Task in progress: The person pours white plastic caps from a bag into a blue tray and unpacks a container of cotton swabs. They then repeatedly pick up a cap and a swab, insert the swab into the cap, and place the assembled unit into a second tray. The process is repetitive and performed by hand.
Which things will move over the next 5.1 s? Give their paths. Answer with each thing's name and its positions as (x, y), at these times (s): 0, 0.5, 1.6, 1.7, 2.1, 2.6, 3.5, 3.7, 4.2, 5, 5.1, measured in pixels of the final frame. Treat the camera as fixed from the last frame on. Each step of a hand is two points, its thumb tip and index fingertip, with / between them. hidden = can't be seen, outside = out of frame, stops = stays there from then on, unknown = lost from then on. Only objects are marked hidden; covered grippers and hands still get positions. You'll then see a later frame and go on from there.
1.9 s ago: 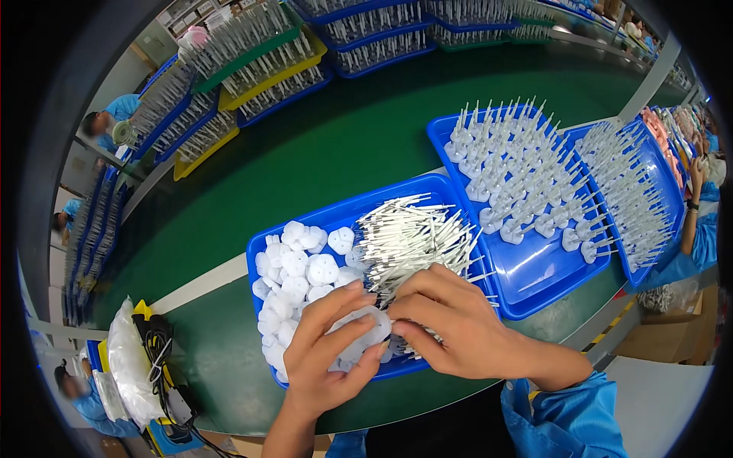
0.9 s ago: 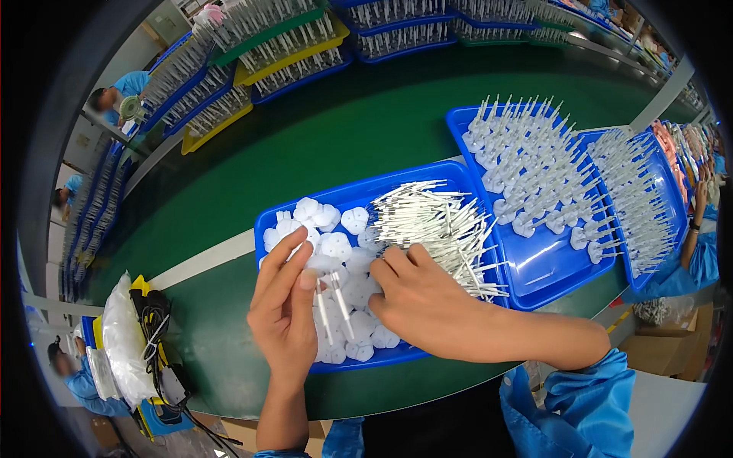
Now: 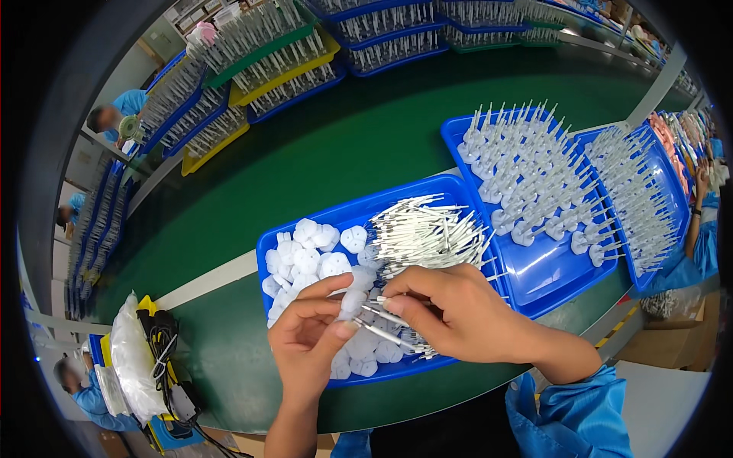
white plastic cap: (352, 305) (363, 317) (372, 318) (371, 319) (356, 324) (475, 299) (580, 263) (586, 264) stops
white swab: (383, 300) (382, 315) hidden hidden hidden hidden hidden hidden hidden hidden hidden
left hand: (354, 327)/(339, 305) (364, 341)/(359, 318) (379, 340)/(366, 321) (380, 339)/(371, 327) (356, 343)/(339, 315) (342, 331)/(357, 310) (317, 296)/(306, 281) (269, 292)/(283, 281) (298, 290)/(317, 276) (292, 290)/(308, 277) (294, 289)/(308, 276)
right hand: (396, 305)/(399, 300) (389, 324)/(395, 310) (396, 324)/(391, 310) (393, 325)/(387, 312) (382, 328)/(380, 318) (411, 353)/(418, 344) (580, 278)/(584, 283) (582, 286)/(585, 276) (459, 283)/(445, 268) (410, 275)/(402, 256) (418, 246)/(412, 234)

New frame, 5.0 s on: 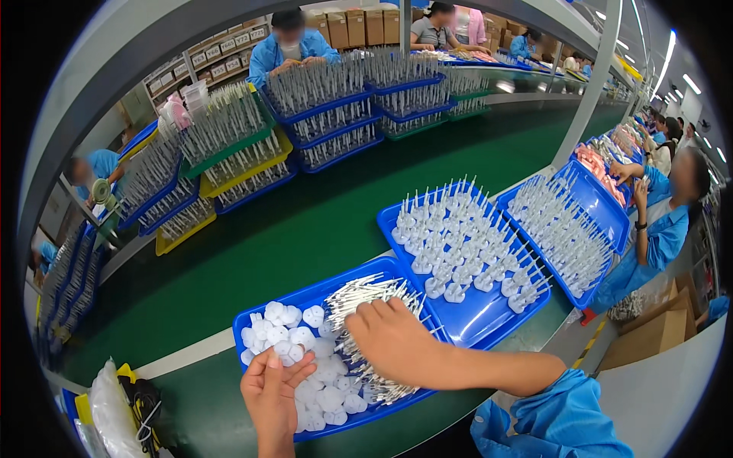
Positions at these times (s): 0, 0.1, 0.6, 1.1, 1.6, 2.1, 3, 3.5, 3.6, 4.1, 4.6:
white plastic cap: (289, 353) (289, 353) (325, 368) hidden hidden hidden (338, 366) stops
bunch of white swabs: hidden (364, 307) (382, 292) (362, 308) (355, 338) (351, 336) (369, 335) (372, 362) (371, 361) (371, 360) (368, 367)
left hand: (270, 356)/(282, 347) (272, 356)/(282, 346) (309, 371)/(320, 361) (375, 395)/(381, 381) (383, 399)/(385, 383) (387, 402)/(397, 384) (323, 371)/(334, 362) (320, 374)/(323, 365) (322, 377)/(321, 365) (336, 383)/(323, 367) (342, 390)/(328, 371)
right hand: (364, 339)/(355, 324) (367, 315)/(362, 307) (385, 285)/(364, 271) (358, 298)/(340, 283) (352, 353)/(332, 334) (327, 339)/(335, 354) (360, 339)/(356, 335) (363, 374)/(362, 358) (366, 372)/(361, 357) (364, 371)/(361, 357) (361, 375)/(364, 367)

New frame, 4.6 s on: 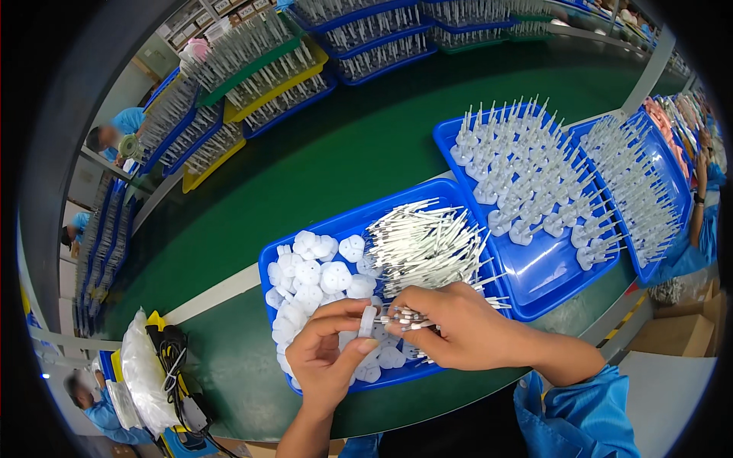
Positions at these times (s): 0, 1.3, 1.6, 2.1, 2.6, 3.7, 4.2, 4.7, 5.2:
white plastic cap: (368, 322) (381, 320) (378, 324) (376, 325) (357, 319) (367, 314) (373, 322) (385, 322) (380, 323)
bunch of white swabs: (410, 319) (411, 327) (428, 318) (417, 326) (408, 315) (403, 317) (410, 320) (410, 327) (425, 326)
left hand: (375, 345)/(360, 322) (382, 345)/(376, 318) (389, 345)/(371, 307) (388, 343)/(376, 327) (348, 329)/(339, 302) (370, 335)/(355, 315) (370, 342)/(367, 322) (384, 345)/(380, 320) (392, 344)/(379, 324)
right hand: (400, 330)/(405, 319) (415, 325)/(403, 310) (413, 325)/(403, 304) (407, 331)/(395, 311) (409, 328)/(399, 308) (401, 328)/(392, 308) (406, 330)/(404, 314) (421, 326)/(406, 310) (405, 329)/(400, 314)

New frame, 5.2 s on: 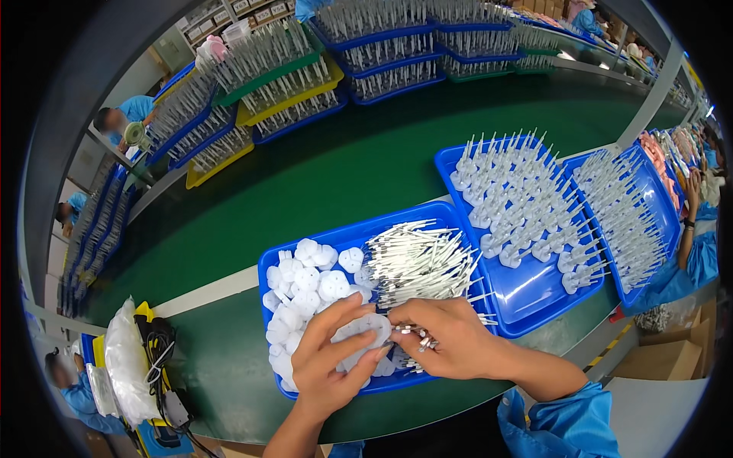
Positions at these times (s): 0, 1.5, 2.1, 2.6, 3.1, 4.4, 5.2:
white plastic cap: (376, 330) (361, 322) (369, 337) (380, 336) (376, 330) (528, 261) (528, 260)
bunch of white swabs: (418, 335) (423, 332) (426, 340) (415, 352) (423, 341) (546, 268) (419, 326)
left hand: (384, 351)/(375, 330) (361, 339)/(355, 321) (366, 354)/(366, 334) (379, 359)/(379, 335) (384, 351)/(376, 331) (314, 326)/(308, 306) (349, 323)/(342, 296)
right hand: (399, 337)/(395, 322) (402, 333)/(398, 318) (398, 342)/(398, 332) (407, 341)/(411, 329) (402, 337)/(398, 325) (541, 275)/(545, 261) (388, 330)/(394, 317)

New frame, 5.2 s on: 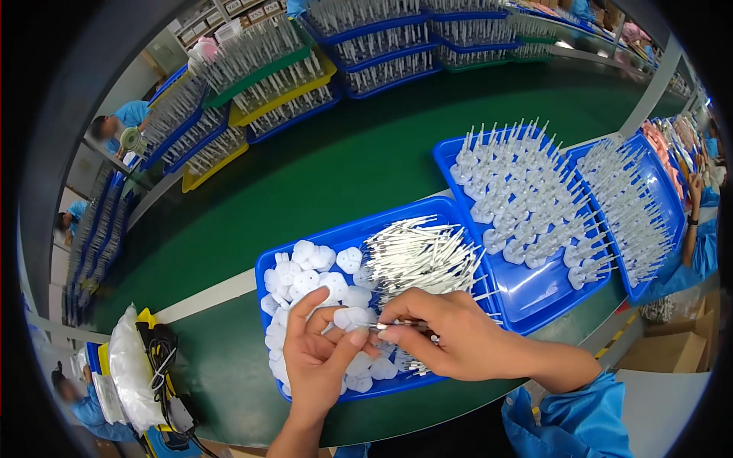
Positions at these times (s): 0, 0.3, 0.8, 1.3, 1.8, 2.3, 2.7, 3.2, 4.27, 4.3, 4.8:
white plastic cap: (354, 319) (362, 321) (362, 319) (371, 335) (373, 343) (379, 338) (376, 339) (374, 344) (342, 314) (345, 315) (362, 331)
bunch of white swabs: (420, 330) (415, 325) (404, 332) (418, 326) (404, 335) hidden hidden hidden hidden hidden (427, 336)
left hand: (348, 326)/(340, 299) (343, 329)/(356, 311) (361, 341)/(357, 319) (367, 358)/(366, 333) (370, 366)/(368, 341) (379, 362)/(373, 337) (385, 360)/(370, 331) (381, 361)/(375, 340) (330, 322)/(335, 310) (334, 321)/(339, 309) (353, 345)/(352, 333)
right hand: (389, 335)/(394, 320) (396, 329)/(397, 318) (393, 338)/(396, 327) (397, 337)/(403, 334) (398, 342)/(406, 334) (397, 341)/(399, 331) (400, 347)/(394, 331) (403, 347)/(395, 336) (408, 337)/(391, 318) (404, 339)/(389, 318) (398, 333)/(389, 321)

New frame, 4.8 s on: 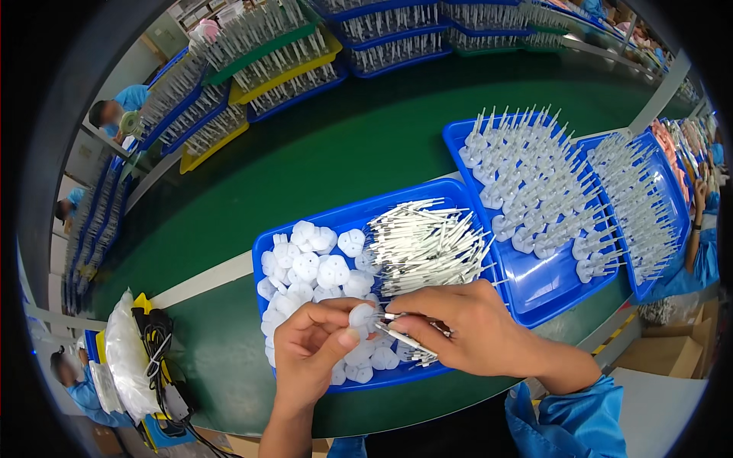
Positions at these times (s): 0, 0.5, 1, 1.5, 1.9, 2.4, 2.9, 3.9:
white plastic cap: (363, 319) (366, 325) (372, 334) (376, 330) (378, 330) (379, 333) (380, 336) (370, 319)
left hand: (353, 334)/(352, 321) (371, 348)/(360, 324) (366, 355)/(368, 332) (374, 355)/(372, 329) (384, 352)/(374, 330) (384, 352)/(376, 335) (385, 351)/(381, 328) (358, 333)/(358, 319)
right hand: (402, 323)/(393, 309) (396, 334)/(400, 318) (404, 340)/(406, 327) (398, 337)/(408, 325) (401, 335)/(401, 323) (401, 337)/(400, 325) (403, 339)/(400, 325) (409, 328)/(404, 315)

